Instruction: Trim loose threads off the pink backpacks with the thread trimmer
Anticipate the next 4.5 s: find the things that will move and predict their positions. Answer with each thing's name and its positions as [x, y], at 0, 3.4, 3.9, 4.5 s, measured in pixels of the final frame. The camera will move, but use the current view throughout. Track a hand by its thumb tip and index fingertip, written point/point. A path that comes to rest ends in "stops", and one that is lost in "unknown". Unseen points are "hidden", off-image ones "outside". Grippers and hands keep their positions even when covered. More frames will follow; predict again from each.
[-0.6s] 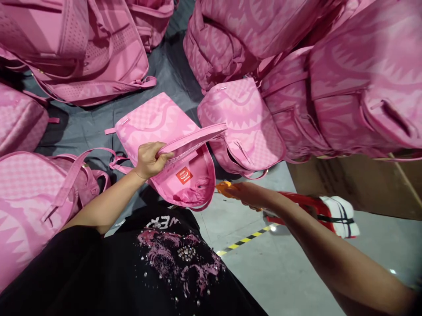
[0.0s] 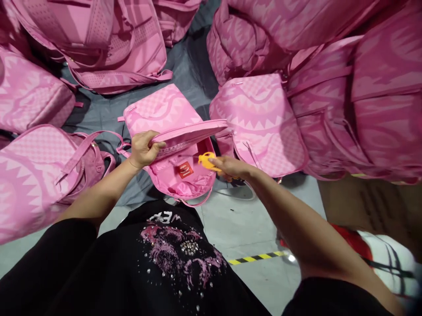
yellow thread trimmer: [208, 162] [202, 185] [198, 175] [158, 165]
pink patterned backpack: [173, 140] [279, 120] stops
pink patterned backpack: [43, 178] [149, 145] [151, 160] [149, 164]
left hand: [166, 143]/[161, 140] [106, 175]/[91, 170] [123, 158]/[122, 151] [108, 169]/[122, 172]
right hand: [208, 157]/[217, 169] [197, 187]/[196, 186] [197, 179]/[188, 168] [155, 153]/[162, 155]

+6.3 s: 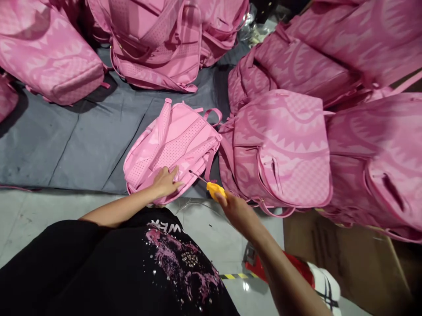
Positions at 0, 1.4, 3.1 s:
yellow thread trimmer: [216, 190] [187, 209] [185, 217]
pink patterned backpack: [171, 151] hidden [199, 149]
right hand: [217, 192]/[216, 194] [184, 216]/[184, 215] [179, 226]/[181, 216]

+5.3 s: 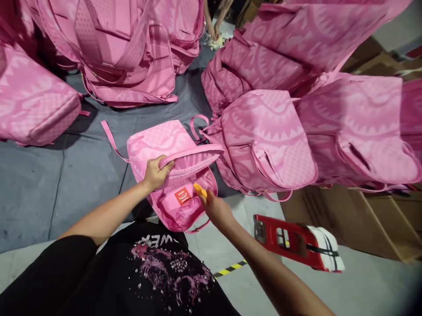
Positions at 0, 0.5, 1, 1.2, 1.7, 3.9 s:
yellow thread trimmer: [200, 190] [194, 193] [189, 195] [190, 196] [207, 194] [222, 192]
pink patterned backpack: [171, 171] [160, 171] [180, 168] [187, 169] [187, 162] [177, 175]
left hand: [173, 161]/[168, 170] [161, 159]/[154, 169] [174, 159]/[164, 168] [175, 157]/[162, 164] [180, 162]/[164, 167] [181, 208]/[182, 208]

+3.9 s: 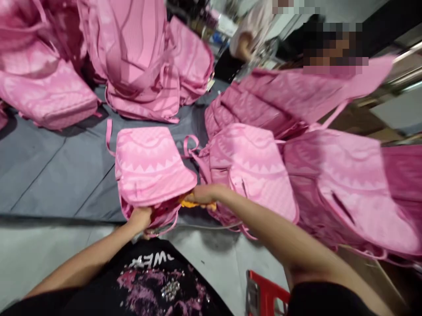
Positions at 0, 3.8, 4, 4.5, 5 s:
yellow thread trimmer: [190, 203] [133, 218] [157, 182] [158, 158] [124, 178]
pink patterned backpack: [152, 174] [277, 155] stops
pink patterned backpack: [129, 44] [19, 179] [82, 171] [80, 164] [84, 176]
left hand: [151, 213]/[152, 214] [119, 190]/[128, 182] [98, 180]/[92, 162] [88, 170]/[98, 182] [103, 181]/[103, 175]
right hand: [186, 197]/[198, 204] [133, 220]/[132, 210] [152, 189]/[153, 188] [148, 166]/[154, 169] [127, 172]/[132, 176]

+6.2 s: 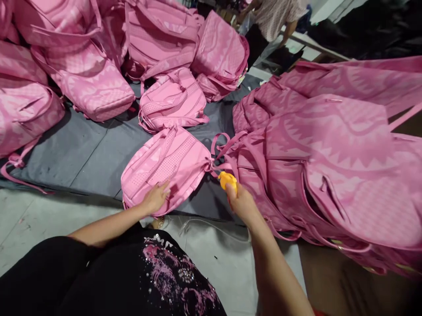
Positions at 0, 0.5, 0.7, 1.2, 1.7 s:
yellow thread trimmer: [228, 182] [197, 199] [186, 205] [162, 219] [168, 215]
pink patterned backpack: [166, 169] [162, 177] [160, 177] [161, 175] [170, 165]
left hand: [167, 188]/[167, 184] [143, 169]/[142, 167] [141, 165]/[142, 171] [145, 162]/[147, 168] [140, 162]/[144, 171]

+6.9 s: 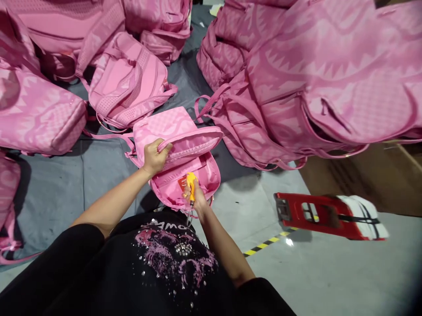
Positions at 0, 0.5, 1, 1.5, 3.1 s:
yellow thread trimmer: hidden [191, 185] [190, 185] [195, 176] [217, 160]
pink patterned backpack: [177, 158] [179, 153] [173, 154] [166, 155] [173, 168]
left hand: [172, 143]/[162, 153] [171, 137]/[160, 146] [172, 141]/[161, 149] [170, 145]/[161, 150] [157, 173]/[151, 173]

